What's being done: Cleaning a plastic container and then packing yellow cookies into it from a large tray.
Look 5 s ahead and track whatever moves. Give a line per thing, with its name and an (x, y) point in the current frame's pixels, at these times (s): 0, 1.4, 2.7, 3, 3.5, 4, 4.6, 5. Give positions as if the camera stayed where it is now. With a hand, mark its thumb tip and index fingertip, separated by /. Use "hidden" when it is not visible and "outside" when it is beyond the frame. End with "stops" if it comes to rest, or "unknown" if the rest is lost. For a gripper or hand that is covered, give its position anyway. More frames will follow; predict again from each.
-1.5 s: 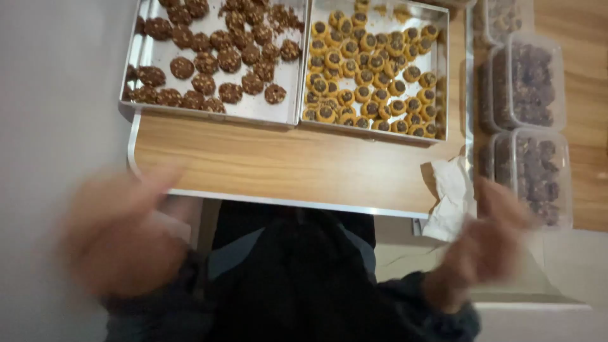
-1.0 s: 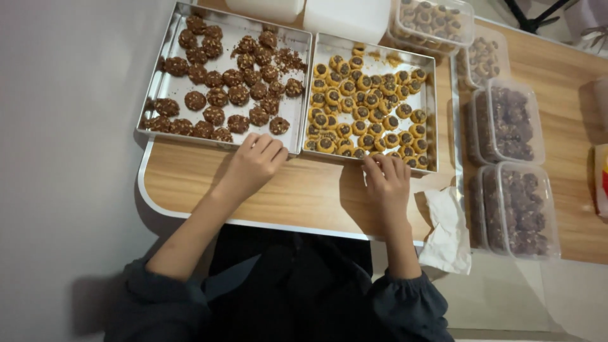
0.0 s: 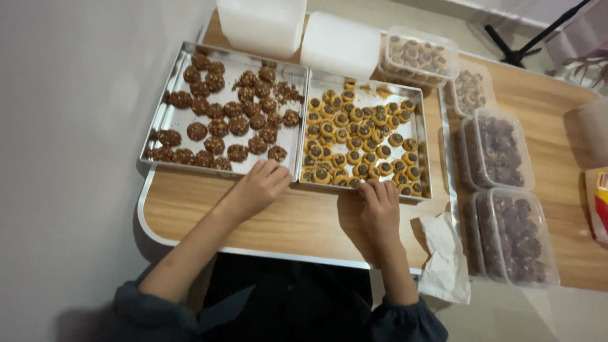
clear plastic container: hidden (259, 8) outside (324, 13) (324, 188) (282, 233) (246, 251) (247, 244)
white paper tissue: (445, 260) (445, 260) (445, 260) (445, 260) (445, 260) (445, 260) (445, 260) (434, 241)
left hand: (288, 180)/(288, 179) (254, 20)/(259, 19) (261, 1)/(270, 5) (291, 56)/(304, 56) (315, 234)/(317, 223) (292, 276)/(250, 218) (221, 290)/(218, 205) (213, 274)/(221, 199)
right hand: (364, 188)/(359, 188) (365, 193)/(364, 187) (368, 194)/(369, 187) (366, 197)/(373, 191) (337, 230)/(360, 215) (325, 273)/(325, 269) (386, 245)/(416, 238) (429, 245)/(451, 231)

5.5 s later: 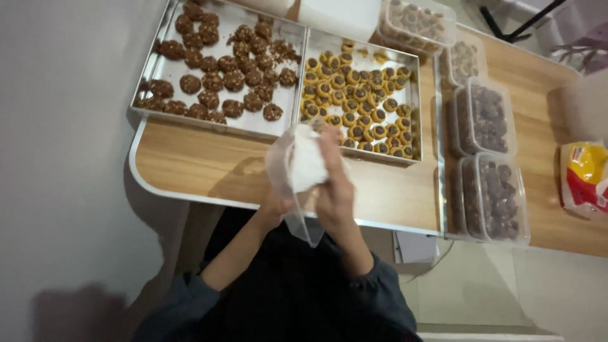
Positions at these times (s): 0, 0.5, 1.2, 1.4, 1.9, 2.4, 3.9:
clear plastic container: (302, 185) (275, 156) (295, 177) (291, 176) (277, 169) (276, 168) (327, 195)
white paper tissue: (309, 160) (278, 195) (304, 157) (278, 153) (289, 181) (297, 208) (342, 196)
left hand: (292, 203)/(294, 150) (255, 185)/(274, 129) (261, 188)/(279, 135) (254, 172)/(282, 131) (260, 193)/(288, 143) (250, 200)/(263, 151) (322, 233)/(326, 204)
right hand: (316, 174)/(327, 144) (285, 234)/(271, 202) (319, 164)/(312, 142) (279, 174)/(283, 134) (286, 213)/(290, 174) (281, 236)/(285, 236) (388, 208)/(359, 196)

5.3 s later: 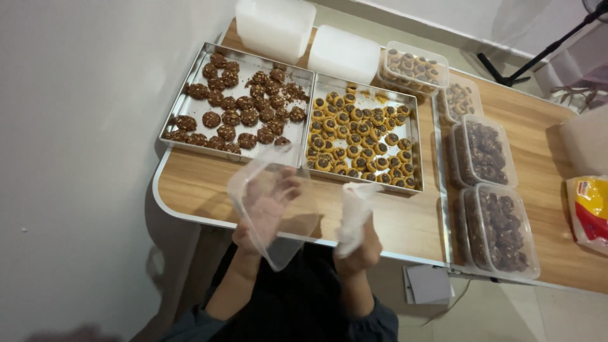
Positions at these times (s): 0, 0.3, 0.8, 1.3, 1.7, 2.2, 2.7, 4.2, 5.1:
clear plastic container: (274, 206) (269, 213) (259, 204) (254, 211) (255, 215) (254, 210) (256, 209) (263, 202) (268, 204)
white paper tissue: (354, 217) (300, 201) (296, 226) (288, 240) (314, 217) (285, 239) (304, 233) (304, 225) (303, 235)
left hand: (244, 231)/(263, 176) (245, 244)/(283, 173) (237, 215)/(259, 175) (228, 228)/(255, 179) (227, 243)/(254, 184) (227, 216)/(253, 174) (209, 208)/(232, 181) (256, 250)/(247, 196) (250, 231)/(244, 186)
right hand: (348, 219)/(337, 218) (289, 213)/(284, 193) (281, 267)/(276, 231) (280, 268)/(276, 258) (313, 227)/(304, 216) (279, 271)/(270, 246) (314, 236)/(312, 237) (298, 256)/(284, 246) (314, 249)/(308, 242)

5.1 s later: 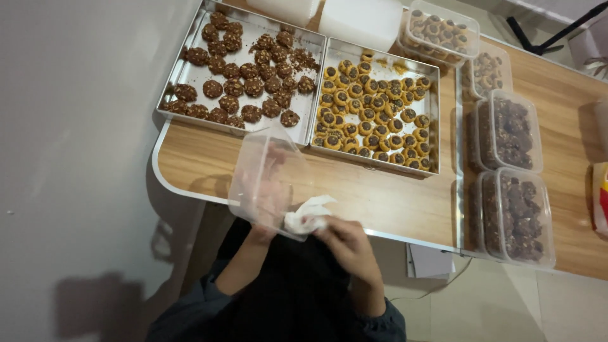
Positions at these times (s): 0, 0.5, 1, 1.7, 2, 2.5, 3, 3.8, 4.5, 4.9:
clear plastic container: (271, 182) (264, 196) (260, 192) (261, 194) (288, 200) (285, 194) (267, 185) (254, 184) (247, 191) (231, 189)
white paper tissue: (307, 216) (318, 185) (306, 217) (356, 201) (359, 187) (300, 181) (289, 196) (281, 225) (383, 220) (410, 216)
left hand: (251, 210)/(246, 162) (242, 196)/(258, 162) (231, 182)/(265, 155) (238, 205)/(255, 160) (247, 184)/(267, 150) (239, 184)/(250, 150) (243, 202)/(245, 157) (234, 199)/(243, 160) (204, 223)/(211, 160) (205, 226)/(205, 159)
right hand: (319, 230)/(313, 223) (306, 200)/(296, 185) (288, 240)/(281, 227) (386, 201)/(379, 192) (390, 193)/(392, 177) (276, 226)/(289, 177) (280, 230)/(282, 195) (286, 248)/(281, 234) (404, 209)/(395, 203) (428, 209)/(440, 203)

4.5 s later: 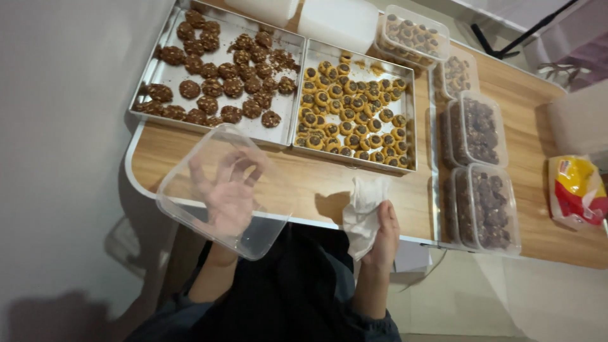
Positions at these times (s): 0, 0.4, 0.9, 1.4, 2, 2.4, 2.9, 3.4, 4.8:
clear plastic container: (228, 192) (212, 190) (222, 183) (279, 192) (295, 185) (296, 186) (297, 184) stops
white paper tissue: (364, 216) (389, 212) (386, 214) (386, 207) stops
left hand: (184, 226)/(189, 160) (185, 230)/(182, 160) (200, 211)/(183, 162) (269, 238)/(239, 168) (264, 219)/(246, 158) (266, 218)/(271, 162) (264, 209)/(262, 183) (270, 207)/(254, 188) (264, 206)/(253, 185)
right hand: (384, 204)/(375, 199) (406, 204)/(417, 197) (408, 212)/(447, 209) (311, 237)/(325, 205) (328, 219)/(326, 217) (325, 216)/(323, 211) (381, 196)/(383, 180) (354, 121)/(350, 111) (342, 132)/(354, 121)

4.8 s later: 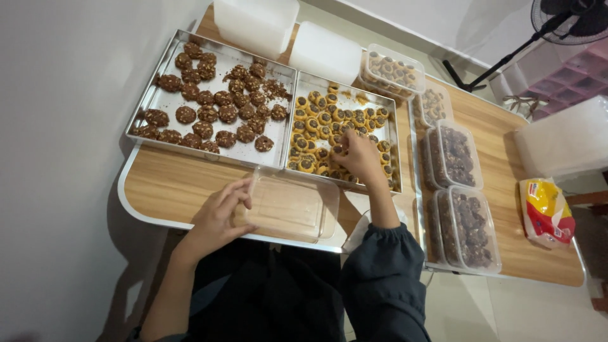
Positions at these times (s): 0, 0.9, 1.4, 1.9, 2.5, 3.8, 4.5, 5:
yellow cookie with chocolate center: (338, 149) (272, 189) (270, 187) stops
yellow cookie with chocolate center: (322, 154) (322, 154) (322, 154) (322, 154) (324, 154) (285, 189) stops
right hand: (332, 158)/(343, 148) (270, 202)/(277, 185) (267, 201)/(274, 185) (287, 192)/(294, 176) (320, 159)/(329, 148) (280, 199)/(287, 183) (286, 197)/(288, 181) (352, 155)/(365, 148)

